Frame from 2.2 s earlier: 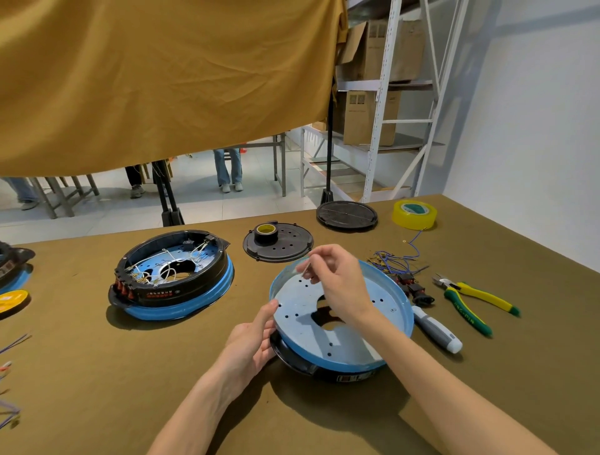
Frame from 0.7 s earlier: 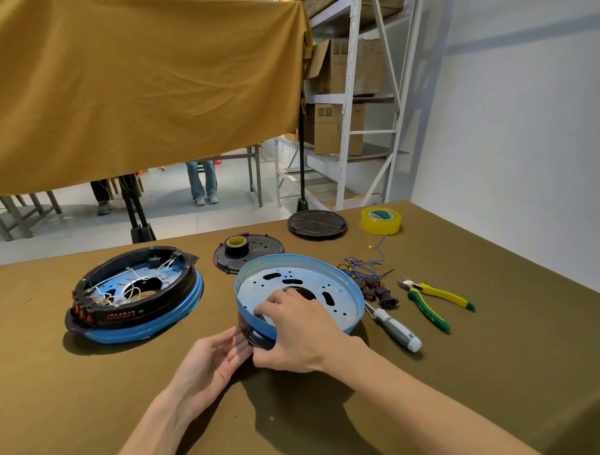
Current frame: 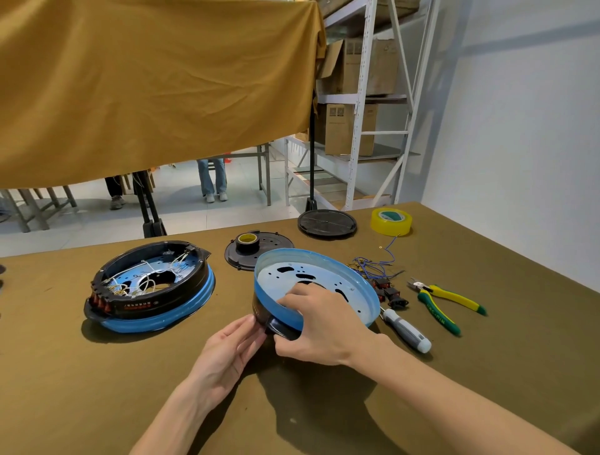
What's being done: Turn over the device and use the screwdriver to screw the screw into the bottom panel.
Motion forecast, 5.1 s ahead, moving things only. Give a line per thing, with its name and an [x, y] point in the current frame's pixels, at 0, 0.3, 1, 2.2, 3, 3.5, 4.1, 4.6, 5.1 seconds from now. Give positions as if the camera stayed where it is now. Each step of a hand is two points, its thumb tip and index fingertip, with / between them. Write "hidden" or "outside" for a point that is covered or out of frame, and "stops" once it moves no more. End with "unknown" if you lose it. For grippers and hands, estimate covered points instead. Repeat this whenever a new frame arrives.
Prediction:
round blue and black device base: [316, 296] [321, 294] [347, 247] [292, 303] [293, 293] [305, 265] [320, 265] [290, 268] [298, 315]
left hand: [254, 320]/[262, 314] [257, 322]/[260, 311] [365, 326]/[367, 326] [253, 329]/[241, 317] [272, 309]/[254, 262] [310, 313]/[309, 293] [320, 289]/[313, 258] [308, 277]/[267, 236] [252, 308]/[253, 308]
right hand: [272, 335]/[275, 304] [282, 324]/[291, 307] [346, 246]/[350, 219] [295, 359]/[299, 326] [309, 310]/[318, 291] [346, 245]/[343, 245] [343, 245]/[342, 252] [295, 219]/[296, 231] [349, 298]/[354, 274]

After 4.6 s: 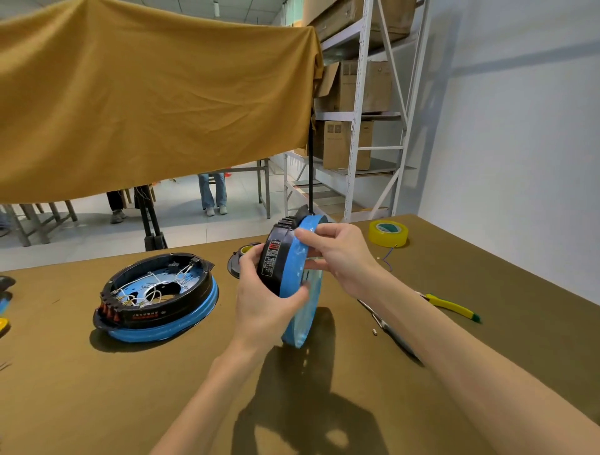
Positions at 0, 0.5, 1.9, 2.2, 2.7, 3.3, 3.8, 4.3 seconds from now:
round blue and black device base: [292, 277] [300, 323] [317, 348] [319, 352] [328, 358] [329, 361] [337, 366] [340, 365]
gray and white screwdriver: hidden hidden [343, 301] [312, 285] [284, 278] [273, 276] [249, 281] [248, 283]
left hand: [309, 285]/[271, 247] [257, 315]/[257, 316] [262, 332]/[262, 339] [259, 326]/[265, 350] [266, 338]/[267, 361] [265, 340]/[268, 362] [275, 349]/[274, 372] [275, 350]/[276, 374]
right hand: [297, 231]/[298, 242] [349, 306]/[353, 283] [329, 287]/[342, 278] [312, 264]/[325, 262] [288, 261]/[301, 251] [274, 267]/[284, 255] [249, 239]/[256, 258] [251, 255]/[254, 267]

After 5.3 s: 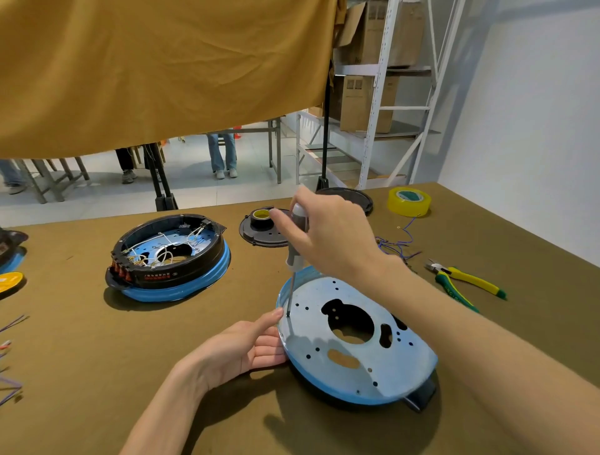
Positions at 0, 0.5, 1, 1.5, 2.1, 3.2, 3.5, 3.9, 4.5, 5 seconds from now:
gray and white screwdriver: [297, 239] [300, 248] [293, 240] [292, 241] [299, 247] [295, 242] [289, 242] [285, 243] [287, 241] [295, 247]
right hand: [275, 210]/[302, 222] [271, 231]/[300, 221] [286, 253]/[278, 231] [278, 254]/[274, 226] [268, 227]/[294, 216] [285, 260]/[278, 230] [277, 250]/[275, 226] [270, 240]/[274, 223] [269, 238]/[278, 221] [263, 236]/[290, 217]

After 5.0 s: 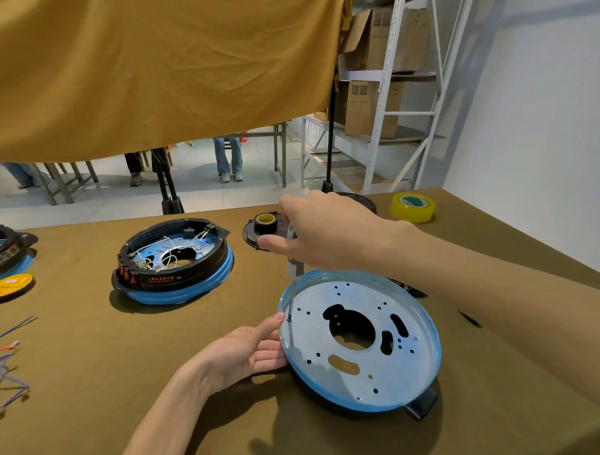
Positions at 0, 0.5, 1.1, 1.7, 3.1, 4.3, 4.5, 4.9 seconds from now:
round blue and black device base: [359, 340] [359, 339] [360, 340] [358, 338] [344, 329] [325, 319] [332, 322] [338, 321]
gray and white screwdriver: [295, 253] [295, 252] [290, 249] [290, 247] [336, 272] [412, 298] [431, 316] [431, 316]
left hand: [290, 318]/[292, 336] [291, 318]/[292, 337] [290, 319]/[292, 337] [289, 318]/[292, 337] [281, 309]/[283, 327] [265, 304]/[266, 324] [273, 309]/[273, 330] [271, 303]/[278, 332]
right hand: [264, 242]/[291, 223] [271, 241]/[285, 228] [278, 255]/[271, 227] [276, 254]/[277, 225] [321, 270]/[349, 261] [396, 278]/[401, 271] [336, 277]/[335, 280] [266, 304]/[271, 306]

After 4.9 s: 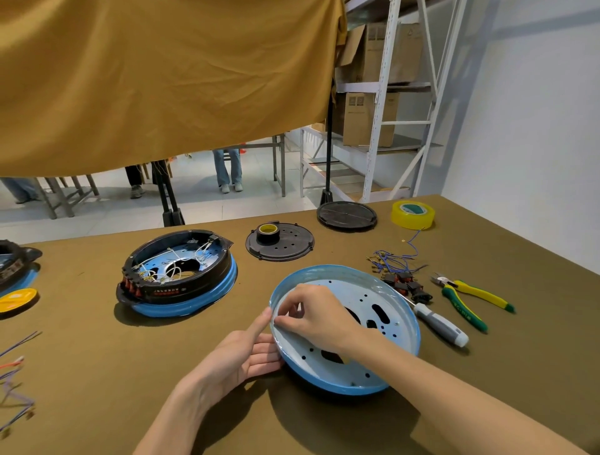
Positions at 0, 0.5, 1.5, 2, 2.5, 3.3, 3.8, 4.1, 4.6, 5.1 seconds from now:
round blue and black device base: [344, 330] [344, 331] [344, 332] [344, 331] [346, 331] [346, 332] [345, 331] [343, 330] [308, 308] [307, 307]
gray and white screwdriver: [437, 323] [437, 323] [437, 323] [437, 323] [437, 323] [437, 323] [437, 323] [437, 323] [437, 323] [420, 303]
long silver screw: [277, 319] [277, 318] [278, 321] [277, 320] [277, 320] [276, 317] [276, 315] [291, 284] [396, 294] [395, 298]
left hand: [277, 313]/[283, 343] [278, 314]/[286, 343] [278, 313]/[285, 340] [279, 314]/[286, 340] [279, 314]/[286, 341] [279, 313]/[285, 341] [278, 312]/[284, 340] [277, 310]/[281, 341] [249, 298]/[249, 326] [252, 301]/[251, 326]
right hand: [272, 315]/[277, 317] [273, 316]/[273, 318] [276, 317]/[273, 316] [276, 317]/[274, 316] [276, 319]/[275, 317] [275, 319]/[274, 313] [278, 310]/[273, 311] [295, 279]/[289, 279] [396, 294]/[395, 293] [399, 290]/[397, 289]

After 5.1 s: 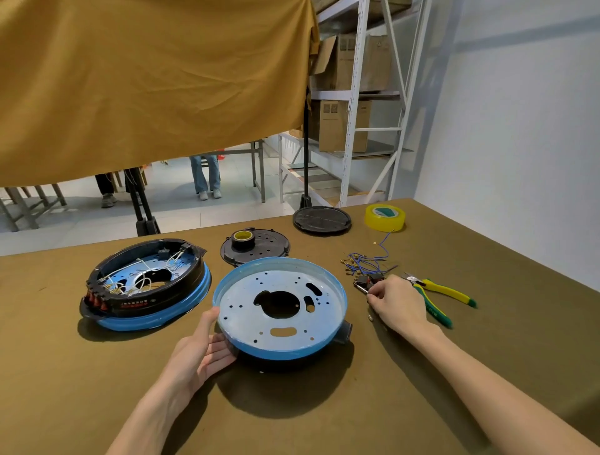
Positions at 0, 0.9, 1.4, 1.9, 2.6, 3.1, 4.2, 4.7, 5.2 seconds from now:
round blue and black device base: [280, 312] [282, 312] [282, 312] [282, 312] [305, 307] [300, 301] [280, 301] stops
gray and white screwdriver: [383, 302] [398, 300] [387, 301] [403, 318] [403, 318] [403, 318] [403, 318] [395, 308] [408, 289]
small metal nut: hidden hidden hidden hidden hidden [246, 329] [358, 308] [365, 317] [365, 317]
left hand: [223, 309]/[225, 335] [223, 308]/[228, 335] [222, 309]/[226, 336] [223, 309]/[227, 337] [248, 319]/[260, 331] [236, 329]/[242, 325] [279, 337]/[278, 326] [285, 339]/[281, 331] [286, 337]/[274, 335]
right hand: [370, 291]/[368, 291] [398, 298]/[391, 294] [371, 294]/[375, 289] [363, 298]/[365, 297] [254, 354]/[257, 308] [269, 330]/[257, 310] [360, 308]/[358, 304] [381, 307]/[380, 296] [396, 289]/[401, 282]

